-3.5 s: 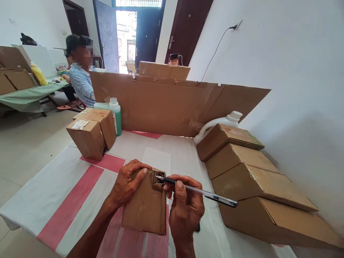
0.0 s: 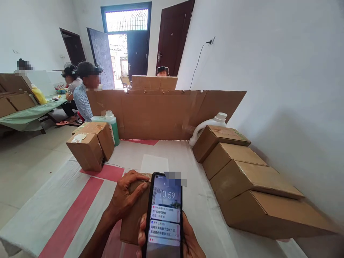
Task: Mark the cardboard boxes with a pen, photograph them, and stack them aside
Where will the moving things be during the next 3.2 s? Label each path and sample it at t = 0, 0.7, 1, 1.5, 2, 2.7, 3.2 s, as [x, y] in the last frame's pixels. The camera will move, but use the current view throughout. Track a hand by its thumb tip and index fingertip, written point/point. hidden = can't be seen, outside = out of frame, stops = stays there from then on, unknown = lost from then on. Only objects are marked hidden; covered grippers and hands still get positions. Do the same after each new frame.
black smartphone: [164, 217] [176, 221] [199, 209] [188, 207] [185, 202] stops
plain cardboard box with torn corner: [134, 214] [137, 213] [143, 210] [141, 185] [144, 180] [139, 200] [136, 214]
left hand: [146, 184]/[150, 181] [145, 184]/[148, 180] [144, 177]/[148, 176] [139, 155]/[144, 152] unknown
right hand: [177, 208]/[147, 218] [185, 210]/[154, 217] [212, 200]/[184, 198] [190, 200]/[192, 204] [151, 207]/[155, 193] [167, 201]/[160, 189] [144, 225]/[153, 203]

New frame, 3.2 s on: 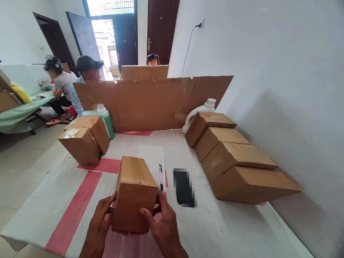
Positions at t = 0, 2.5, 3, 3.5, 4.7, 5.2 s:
narrow cardboard box with white label: [80, 146] [80, 146] [86, 147] [138, 159] [126, 172] [119, 177]
left hand: [110, 208]/[115, 193] [140, 179]/[130, 166] [80, 161]/[85, 157] [127, 186]/[124, 176] [117, 180]/[112, 170] [109, 199]/[104, 187]

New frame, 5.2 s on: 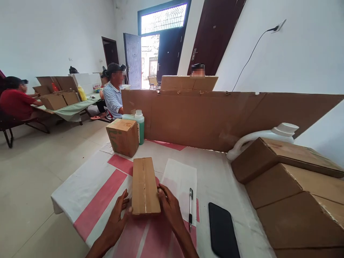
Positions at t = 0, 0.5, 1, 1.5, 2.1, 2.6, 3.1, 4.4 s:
black and clear pen: [190, 209] [190, 209] [190, 209] [190, 209] [190, 209] [190, 209] [190, 209] [212, 180]
narrow cardboard box with white label: [145, 186] [150, 193] [145, 197] [141, 182] [147, 175] [170, 222] [165, 225] [170, 223]
left hand: [131, 205]/[127, 190] [142, 223]/[139, 198] [131, 220]/[132, 203] [115, 177]/[129, 176] [136, 169]/[144, 169] [162, 207]/[166, 202] [172, 198]/[171, 175] [172, 202]/[169, 178]
right hand: [161, 189]/[157, 184] [165, 217]/[162, 205] [156, 232]/[152, 221] [155, 194]/[157, 185] [151, 191]/[161, 174] [168, 236]/[184, 215] [192, 218]/[194, 219] [194, 184]/[194, 190]

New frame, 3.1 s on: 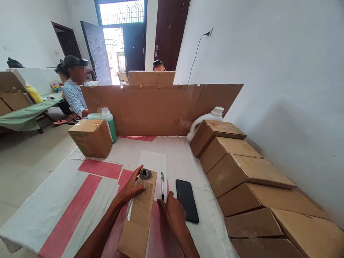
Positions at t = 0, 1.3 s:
black and clear pen: [162, 186] [174, 162]
narrow cardboard box with white label: [139, 214] [145, 210]
right hand: [164, 199]/[166, 199] [161, 169]/[162, 174]

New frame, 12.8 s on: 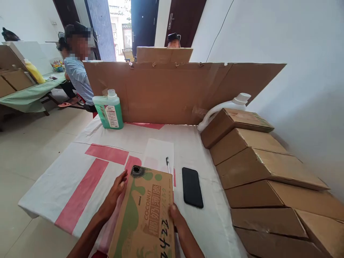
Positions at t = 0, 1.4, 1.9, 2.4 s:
black and clear pen: [168, 166] [185, 171] [172, 163] [174, 163]
cardboard box with green coconut print: [145, 215] [151, 218] [149, 206] [157, 212]
left hand: [125, 178]/[128, 167] [146, 187]/[142, 168] [139, 180]/[134, 168] [144, 184]/[140, 165]
right hand: [174, 203]/[163, 196] [164, 167]/[162, 171] [168, 177]/[170, 176] [185, 191]/[194, 189]

